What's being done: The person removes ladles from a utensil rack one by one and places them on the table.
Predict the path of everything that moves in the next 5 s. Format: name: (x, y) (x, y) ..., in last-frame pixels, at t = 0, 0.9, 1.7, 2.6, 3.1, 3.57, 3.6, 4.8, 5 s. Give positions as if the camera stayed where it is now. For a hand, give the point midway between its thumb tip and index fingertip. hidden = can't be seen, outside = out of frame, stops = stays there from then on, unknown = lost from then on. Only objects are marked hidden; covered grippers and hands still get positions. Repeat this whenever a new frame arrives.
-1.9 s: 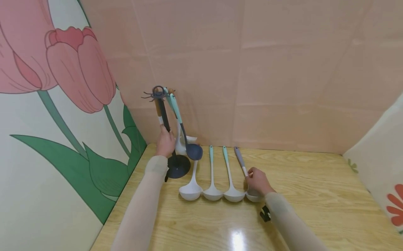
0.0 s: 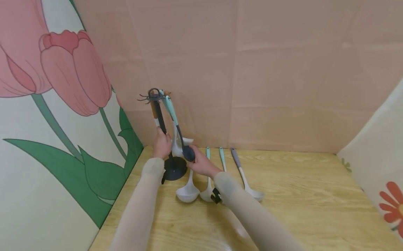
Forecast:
dark ladle with teal handle: (179, 132) (179, 131) (175, 134) (175, 138) (173, 141) (171, 143) stops
right hand: (196, 155) (191, 148) (186, 148) (183, 151) (181, 154) (179, 157) stops

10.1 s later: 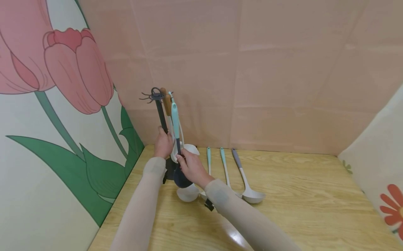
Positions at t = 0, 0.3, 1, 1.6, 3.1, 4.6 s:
dark ladle with teal handle: (178, 146) (179, 147) (183, 149) (192, 149) (225, 151) (264, 157)
right hand: (185, 158) (184, 158) (188, 159) (197, 159) (228, 159) (270, 163)

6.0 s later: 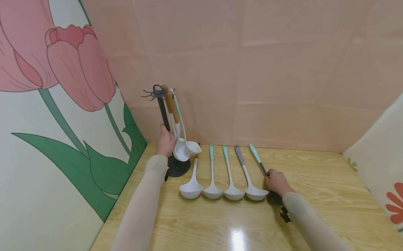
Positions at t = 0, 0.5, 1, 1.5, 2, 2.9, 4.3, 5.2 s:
right hand: (275, 178) (274, 177) (273, 175) (263, 165) (246, 160) (200, 151) (187, 141) (185, 140)

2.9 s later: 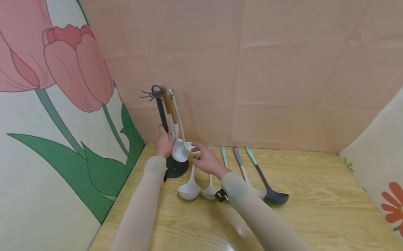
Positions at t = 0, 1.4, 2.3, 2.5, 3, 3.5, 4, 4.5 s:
white ladle with light wooden handle: (176, 127) (176, 127) (176, 127) (174, 129) (175, 131) (177, 134) (175, 138) (172, 141)
right hand: (199, 151) (186, 142) (183, 141) (182, 142) (182, 142) (182, 147) (180, 150) (179, 153)

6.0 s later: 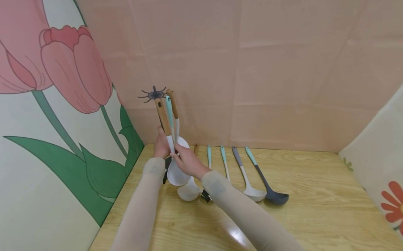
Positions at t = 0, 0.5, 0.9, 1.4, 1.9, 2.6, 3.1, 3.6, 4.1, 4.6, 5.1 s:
white ladle with light wooden handle: (171, 142) (171, 142) (171, 142) (172, 143) (176, 146) (184, 149) (189, 149) (193, 150) (199, 150) (208, 150) (217, 152)
right hand: (178, 154) (179, 154) (179, 154) (179, 155) (182, 158) (190, 159) (194, 161) (198, 162) (203, 163) (212, 162) (221, 162)

